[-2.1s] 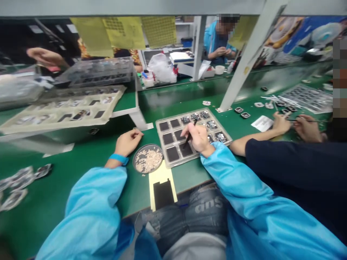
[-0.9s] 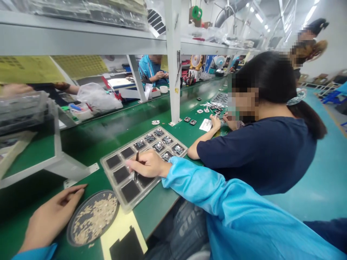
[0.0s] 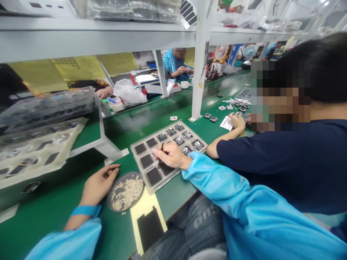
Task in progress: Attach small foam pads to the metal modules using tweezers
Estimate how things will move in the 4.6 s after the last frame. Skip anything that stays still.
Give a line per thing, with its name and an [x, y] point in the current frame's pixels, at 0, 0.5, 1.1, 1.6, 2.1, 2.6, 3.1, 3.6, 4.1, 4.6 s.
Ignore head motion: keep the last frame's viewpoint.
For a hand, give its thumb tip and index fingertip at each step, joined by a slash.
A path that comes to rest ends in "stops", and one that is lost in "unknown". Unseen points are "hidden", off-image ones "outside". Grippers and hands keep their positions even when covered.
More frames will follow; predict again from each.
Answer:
black tweezers: [160, 155] [160, 158] [161, 157] [186, 173] [188, 171] [184, 174] [169, 184] [169, 185] [173, 195] [172, 196]
white metal module casing: [173, 118] [173, 118] [173, 118] [173, 118] [167, 122] [128, 157] [146, 220] [148, 219] stops
left hand: [118, 169]/[118, 167] [118, 172]/[121, 168] [118, 171]/[121, 168] [141, 146]/[142, 143] [167, 125]/[165, 121] [135, 158]/[133, 149] [149, 215]/[152, 206] [149, 217]/[156, 206] [149, 215]/[154, 205] [149, 214]/[154, 205]
right hand: [153, 152]/[155, 160] [154, 154]/[157, 163] [153, 153]/[157, 162] [181, 177]/[182, 179] [181, 174]/[182, 176] [177, 183]/[175, 180] [164, 194]/[162, 191] [163, 194]/[163, 192] [165, 206]/[159, 206] [166, 207]/[158, 207]

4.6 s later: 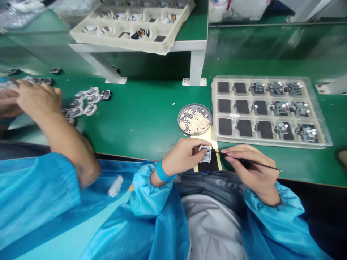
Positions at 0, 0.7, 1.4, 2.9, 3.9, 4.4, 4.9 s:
black tweezers: [249, 160] [247, 161] [247, 160] [303, 129] [244, 151] [241, 150] [240, 149]
white metal module casing: [205, 153] [205, 153] [205, 154] [203, 146] [215, 147] stops
small circuit board: [282, 129] [282, 129] [282, 129] [286, 130] [216, 149] stops
left hand: [207, 151]/[211, 147] [207, 151]/[211, 147] [208, 150]/[214, 146] [207, 149]/[203, 140] [213, 157]/[218, 137] [215, 159]/[220, 139] [218, 158]/[223, 141]
right hand: [228, 160]/[228, 157] [227, 160]/[226, 158] [227, 161]/[228, 157] [285, 126]/[290, 126] [222, 154]/[223, 155] [221, 153]/[223, 153] [221, 153]/[225, 151]

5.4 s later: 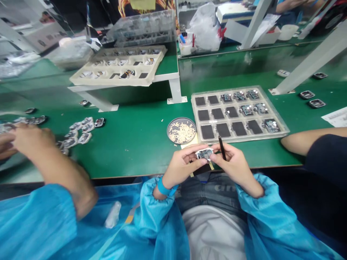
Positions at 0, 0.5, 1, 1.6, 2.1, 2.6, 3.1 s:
black tweezers: [222, 148] [222, 148] [229, 149] [229, 152] [216, 154] [198, 124] [200, 128]
white metal module casing: [204, 154] [207, 153] [213, 153] [206, 154] [199, 155] [159, 142] [144, 93]
small circuit board: [204, 155] [207, 154] [212, 153] [206, 155] [200, 155] [159, 142] [144, 93]
left hand: [208, 163]/[209, 146] [209, 160]/[210, 146] [212, 156]/[211, 152] [206, 157]/[209, 153] [203, 156]/[208, 152] [162, 140]/[161, 133] [149, 101]/[142, 96]
right hand: [208, 158]/[209, 151] [208, 156]/[209, 153] [212, 156]/[215, 154] [215, 155]/[214, 150] [212, 158]/[208, 154] [194, 127]/[195, 127] [196, 134]/[200, 131]

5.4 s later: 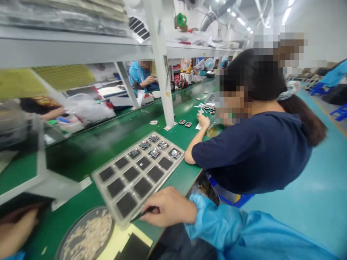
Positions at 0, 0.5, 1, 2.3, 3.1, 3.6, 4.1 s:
black tweezers: [144, 213] [147, 210] [147, 210] [143, 203] [153, 196] [148, 196] [162, 193]
right hand: [143, 219]/[144, 212] [143, 216]/[146, 213] [143, 216]/[145, 211] [133, 202]/[121, 226] [146, 204]/[154, 216] [141, 204]/[144, 215] [151, 208]/[151, 203]

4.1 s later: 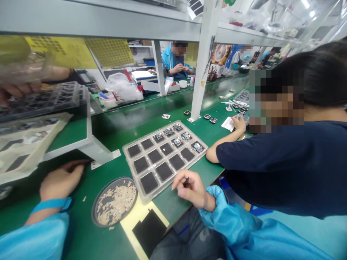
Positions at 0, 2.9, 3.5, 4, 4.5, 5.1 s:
black tweezers: [186, 182] [167, 186] [164, 187] [166, 191] [165, 195] [166, 195]
right hand: [176, 194]/[173, 188] [160, 200]/[160, 188] [158, 201]/[160, 190] [158, 201]/[162, 197] [158, 203]/[163, 202] [158, 203]/[163, 203]

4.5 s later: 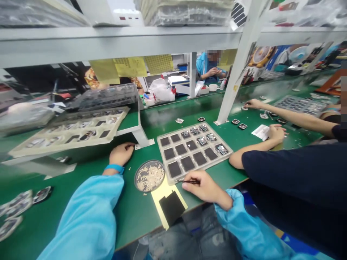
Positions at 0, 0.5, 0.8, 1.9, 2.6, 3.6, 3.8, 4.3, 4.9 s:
black tweezers: [188, 181] [188, 182] [187, 181] [187, 181] [187, 181] [199, 178] [207, 177] [199, 175] [187, 179]
white metal module casing: [179, 121] [179, 121] [179, 121] [179, 121] [179, 121] [170, 125] [167, 122] [153, 196] [169, 199]
left hand: [132, 147]/[135, 145] [132, 147]/[134, 144] [132, 147]/[134, 144] [132, 147]/[134, 144] [133, 147]/[133, 144] [174, 128]/[165, 122] [170, 124]/[163, 122] [161, 205]/[152, 184] [169, 196]/[169, 191]
right hand: [182, 185]/[185, 187] [182, 185]/[185, 188] [181, 185]/[184, 187] [181, 186]/[184, 187] [181, 185]/[184, 187] [194, 181]/[196, 187] [204, 175]/[199, 186] [196, 173]/[193, 183] [183, 182]/[183, 180]

